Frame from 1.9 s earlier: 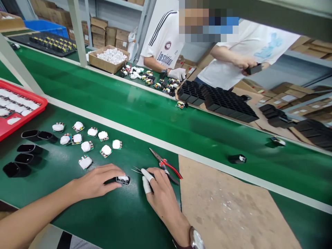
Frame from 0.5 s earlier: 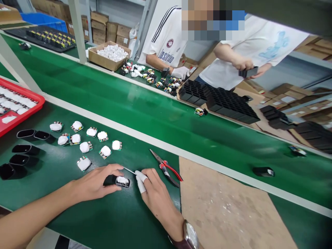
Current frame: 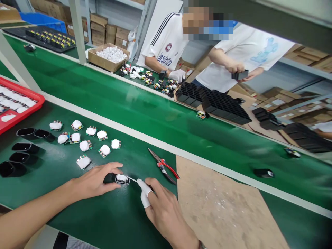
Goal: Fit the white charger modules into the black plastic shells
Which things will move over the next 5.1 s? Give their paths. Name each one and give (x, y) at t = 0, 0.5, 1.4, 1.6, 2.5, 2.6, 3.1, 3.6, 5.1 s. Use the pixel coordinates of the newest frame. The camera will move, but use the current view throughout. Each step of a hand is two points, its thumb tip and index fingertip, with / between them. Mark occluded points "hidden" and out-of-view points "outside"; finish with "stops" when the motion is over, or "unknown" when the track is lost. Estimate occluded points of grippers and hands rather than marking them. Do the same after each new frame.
metal tweezers: (136, 181) (132, 178) (132, 186) (132, 187) (131, 186) (131, 186) (133, 186) (148, 175) (156, 180)
left hand: (117, 185)/(122, 165) (117, 185)/(122, 165) (119, 186)/(121, 172) (120, 187)/(121, 174) (121, 185)/(123, 174) (120, 184)/(123, 174) (120, 185)/(122, 173) (119, 185)/(126, 181) (119, 182)/(122, 171)
right hand: (151, 193)/(143, 195) (141, 183)/(135, 187) (148, 200)/(143, 211) (147, 202)/(143, 212) (142, 204)/(138, 209) (142, 204)/(138, 210) (149, 202)/(142, 209) (156, 182)/(150, 175) (136, 194)/(135, 179)

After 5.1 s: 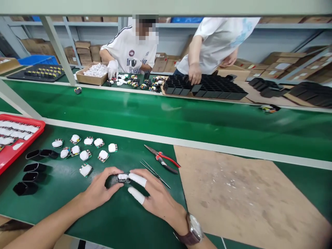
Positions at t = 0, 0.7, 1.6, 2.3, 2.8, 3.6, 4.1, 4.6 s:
metal tweezers: (156, 174) (156, 174) (156, 174) (156, 174) (156, 174) (156, 174) (156, 174) (151, 168)
black plastic shell: (118, 179) (119, 181) (121, 185) (120, 181) (123, 185) (124, 182) (125, 183) (111, 143)
white charger module: (123, 178) (124, 179) hidden hidden hidden (125, 177) (125, 176) (112, 141)
left hand: (119, 183)/(120, 172) (120, 183)/(121, 171) (122, 197)/(123, 173) (121, 190)/(121, 170) (123, 195)/(123, 172) (117, 186)/(121, 174) (119, 187)/(124, 176) (111, 144)/(115, 133)
right hand: (133, 189)/(129, 175) (131, 187)/(122, 182) (125, 179)/(119, 180) (126, 179)/(120, 185) (125, 178)/(117, 179) (131, 188)/(127, 172) (133, 189)/(126, 175) (167, 177)/(154, 173)

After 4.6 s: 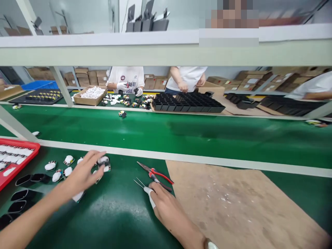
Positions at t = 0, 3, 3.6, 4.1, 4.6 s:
metal tweezers: (144, 187) (153, 189) stops
black plastic shell: (103, 162) (169, 160) stops
white charger module: (104, 160) (169, 159) stops
black plastic shell: (9, 221) hidden (113, 195) (114, 192) (115, 199)
white charger module: hidden (121, 194) (124, 196) (128, 194) (119, 201)
right hand: (159, 196)/(147, 192) (123, 201)/(117, 186) (132, 201)/(123, 188) (133, 201)/(128, 188) (127, 209)/(117, 197)

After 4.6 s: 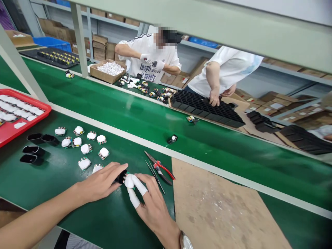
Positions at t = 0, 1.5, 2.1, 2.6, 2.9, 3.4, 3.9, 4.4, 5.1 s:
metal tweezers: (156, 177) (156, 177) (156, 177) (153, 170) (147, 174) (137, 188) (134, 187) stops
black plastic shell: (121, 177) (125, 183) (121, 184) (127, 180) (126, 185) (123, 188) stops
white charger module: (129, 181) (130, 182) (127, 182) (131, 179) (128, 183) (125, 187) stops
left hand: (118, 181)/(128, 166) (121, 185)/(131, 170) (119, 188)/(127, 173) (123, 186)/(125, 187) (123, 192)/(131, 175) (125, 199)/(129, 182) (123, 195)/(131, 180) (121, 193)/(133, 172) (122, 192)/(133, 172)
right hand: (134, 188)/(131, 177) (135, 190)/(127, 182) (130, 191)/(126, 181) (149, 181)/(148, 170) (151, 181)/(145, 173) (151, 203)/(142, 205) (148, 201)/(141, 206) (147, 198)/(142, 202) (144, 195)/(140, 201)

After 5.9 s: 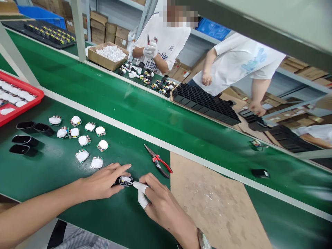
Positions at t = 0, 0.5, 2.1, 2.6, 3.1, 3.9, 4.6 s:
metal tweezers: (133, 183) (147, 173) (149, 170) stops
black plastic shell: (123, 181) (129, 182) (125, 113) stops
white charger module: (126, 181) (131, 181) (126, 111) stops
black plastic shell: (23, 149) (23, 149) (23, 149) (15, 163) (106, 168) (116, 160) (116, 163)
white charger module: (96, 163) (96, 163) (96, 163) (104, 164) (125, 170) (126, 170) (132, 172)
left hand: (120, 184)/(133, 165) (124, 187)/(129, 182) unknown
right hand: (142, 188)/(139, 195) (153, 179)/(146, 173) (138, 178)/(131, 171) (111, 171)/(107, 170) (129, 178)/(123, 164) (131, 177)/(128, 164) (137, 178)/(134, 165)

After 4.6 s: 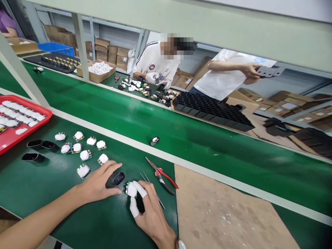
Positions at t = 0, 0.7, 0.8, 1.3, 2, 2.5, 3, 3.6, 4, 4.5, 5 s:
metal tweezers: (153, 190) (153, 190) (153, 190) (153, 190) (153, 190) (135, 196) (135, 194) (134, 195) (134, 192) (131, 190) (143, 191)
black plastic shell: (116, 179) (118, 191) (118, 191) (117, 189) (117, 187) (116, 192) (117, 193) (115, 190) (115, 190) (116, 189) (116, 192)
white charger module: (131, 189) (124, 194) (123, 194) (123, 190) (121, 186) (120, 192) stops
left hand: (118, 189)/(122, 165) (122, 197)/(126, 184) (122, 196)/(125, 184) (122, 197)/(126, 183) (117, 192)/(125, 175) (120, 204)/(125, 185) (121, 206)/(125, 185) (114, 193)/(127, 177) (114, 192)/(128, 176) (114, 193)/(127, 175) (117, 195)/(124, 189)
right hand: (137, 196)/(132, 182) (132, 201)/(126, 190) (131, 201)/(125, 191) (129, 200)/(124, 187) (139, 197)/(138, 183) (148, 210)/(139, 202) (149, 213)/(140, 212) (148, 209)/(142, 213) (148, 204)/(142, 207) (145, 201)/(139, 206) (154, 201)/(145, 191)

